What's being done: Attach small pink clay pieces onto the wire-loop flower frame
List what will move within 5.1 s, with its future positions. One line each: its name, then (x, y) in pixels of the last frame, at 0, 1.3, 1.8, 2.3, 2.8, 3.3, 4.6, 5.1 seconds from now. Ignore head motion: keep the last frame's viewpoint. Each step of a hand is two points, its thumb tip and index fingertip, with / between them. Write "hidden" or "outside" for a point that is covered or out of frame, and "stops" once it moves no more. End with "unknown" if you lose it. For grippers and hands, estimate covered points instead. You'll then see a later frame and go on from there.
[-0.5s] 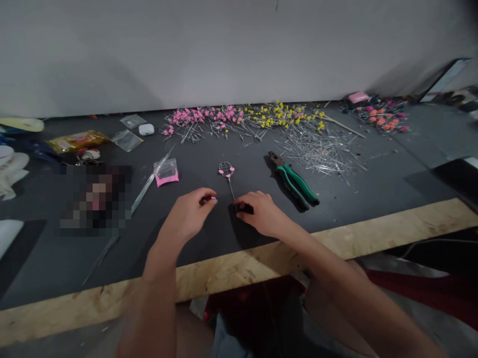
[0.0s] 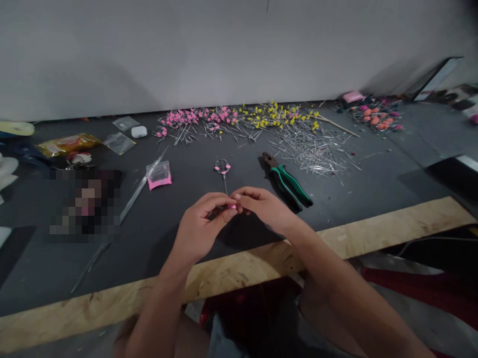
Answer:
small pink clay lump: (233, 207) (240, 211) (213, 201) (234, 209) (240, 214) hidden (171, 199) (170, 199)
tiny pink clay piece: hidden hidden (253, 202) (251, 208) (250, 214) (249, 221) hidden hidden
left hand: (234, 209)/(235, 205) (237, 213)/(242, 210) (214, 201)/(214, 200) (234, 212)/(235, 209) (238, 217)/(242, 217) (209, 206)/(211, 202) (169, 194)/(169, 191) (250, 230)/(254, 218)
right hand: (234, 199)/(229, 201) (244, 208)/(246, 212) (251, 208)/(257, 205) (238, 214)/(238, 214) (240, 216)/(239, 217) (247, 222)/(248, 226) (249, 215)/(251, 216) (246, 220)/(253, 224)

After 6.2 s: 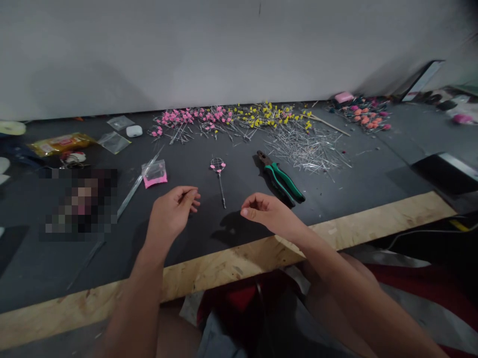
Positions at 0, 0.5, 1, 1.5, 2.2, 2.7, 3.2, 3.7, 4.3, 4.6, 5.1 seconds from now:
wire-loop flower frame: (220, 176) (220, 174) (221, 165) stops
tiny pink clay piece: hidden hidden hidden hidden hidden hidden (203, 195) (199, 196) (200, 205) stops
left hand: (197, 192)/(198, 193) (202, 192)/(203, 192) (198, 194)/(200, 190) (200, 193)/(201, 190) (207, 198)/(206, 193) (218, 205)/(204, 190) (215, 209)/(198, 193) (211, 213)/(192, 196) (218, 228)/(198, 208) (218, 223)/(203, 203) (219, 224)/(205, 203)
right hand: (240, 212)/(242, 212) (220, 240)/(216, 214) (222, 225)/(219, 202) (228, 222)/(225, 208) unknown

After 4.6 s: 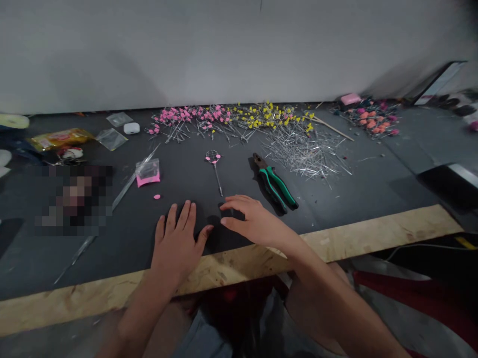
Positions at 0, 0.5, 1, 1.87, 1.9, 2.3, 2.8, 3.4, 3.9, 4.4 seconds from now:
left hand: (206, 227)/(193, 205) (208, 228)/(195, 205) (207, 228)/(190, 205) (208, 226)/(185, 206) (208, 226)/(185, 206) (207, 226)/(182, 206) (204, 225)/(179, 208) (204, 225)/(184, 207) (205, 226)/(188, 207) (204, 225)/(184, 206)

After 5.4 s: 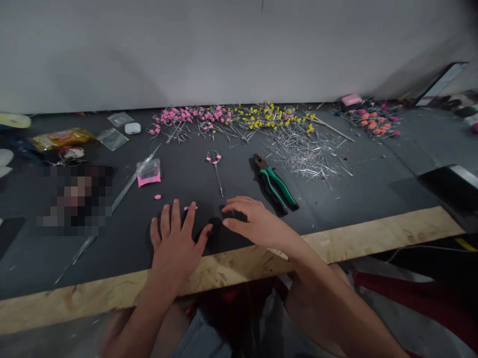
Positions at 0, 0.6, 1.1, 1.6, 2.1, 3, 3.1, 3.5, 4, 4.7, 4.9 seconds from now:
tiny pink clay piece: (190, 208) (191, 208) (189, 208) (186, 209) (182, 209) (192, 211) (193, 211) (198, 212) (220, 231) (227, 231) (228, 228)
left hand: (206, 227)/(193, 206) (206, 228)/(198, 208) (206, 227)/(194, 208) (203, 225)/(186, 208) (198, 223)/(181, 210) (183, 208)/(182, 210) (180, 208)/(181, 210) (195, 214)/(195, 211) (218, 233)/(215, 231) (224, 235)/(232, 225) (224, 232)/(229, 223)
right hand: (225, 222)/(221, 214) (225, 222)/(222, 215) (225, 222)/(222, 215) (224, 223)/(222, 215) (225, 222)/(221, 214) (224, 222)/(221, 215) (225, 222)/(221, 215) (221, 226)/(211, 219) (224, 231)/(219, 237) (228, 223)/(233, 234) (227, 220)/(231, 232)

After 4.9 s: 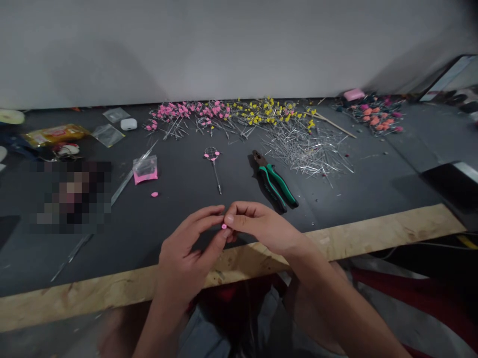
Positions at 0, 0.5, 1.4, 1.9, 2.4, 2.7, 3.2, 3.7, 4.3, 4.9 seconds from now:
wire-loop flower frame: (214, 164) (214, 164) (214, 164) (212, 166) (212, 172) (213, 184) (215, 190) stops
tiny pink clay piece: (224, 227) (216, 226) (204, 216) (189, 193) (193, 174) (193, 177) (204, 182) (201, 183) hidden hidden
left hand: (220, 230)/(226, 221) (214, 226)/(217, 220) (208, 215)/(209, 210) (199, 191)/(200, 186) (199, 171)/(199, 169) (201, 174)/(202, 171) (211, 183)/(212, 182) (207, 181)/(207, 180) (215, 186)/(214, 185) (213, 186)/(215, 185)
right hand: (224, 218)/(227, 230) (219, 217)/(217, 227) (223, 204)/(221, 208) (217, 201)/(217, 184) (219, 211)/(217, 197) (221, 230)/(218, 212) (222, 238)/(219, 221) stops

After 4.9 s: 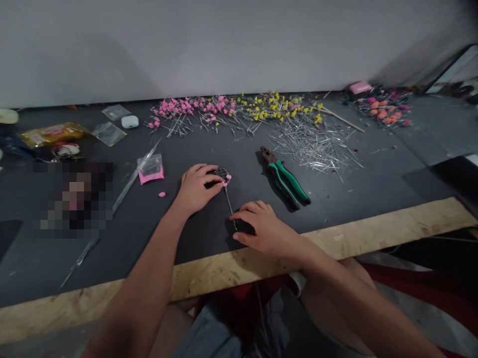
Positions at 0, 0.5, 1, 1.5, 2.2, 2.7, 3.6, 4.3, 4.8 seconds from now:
wire-loop flower frame: (226, 188) (226, 188) (226, 189) (225, 183) (224, 175) stops
small pink clay lump: (161, 194) (161, 194) (162, 194) (163, 195) (222, 202) (239, 205) (201, 187) (234, 199) (244, 200)
left hand: (222, 183)/(223, 183) (222, 185)/(224, 183) (199, 175)/(203, 168) (166, 195)/(169, 192) (221, 206)/(218, 199) (236, 208)/(239, 200) (204, 191)/(206, 182) (239, 200)/(242, 192) (242, 203)/(248, 199)
right hand: (236, 236)/(230, 220) (236, 236)/(230, 221) (236, 235)/(230, 220) (235, 222)/(228, 214) (227, 207)/(224, 201) (243, 205)/(240, 207) (256, 183)/(257, 182) (252, 197)/(248, 189) (246, 201)/(248, 194)

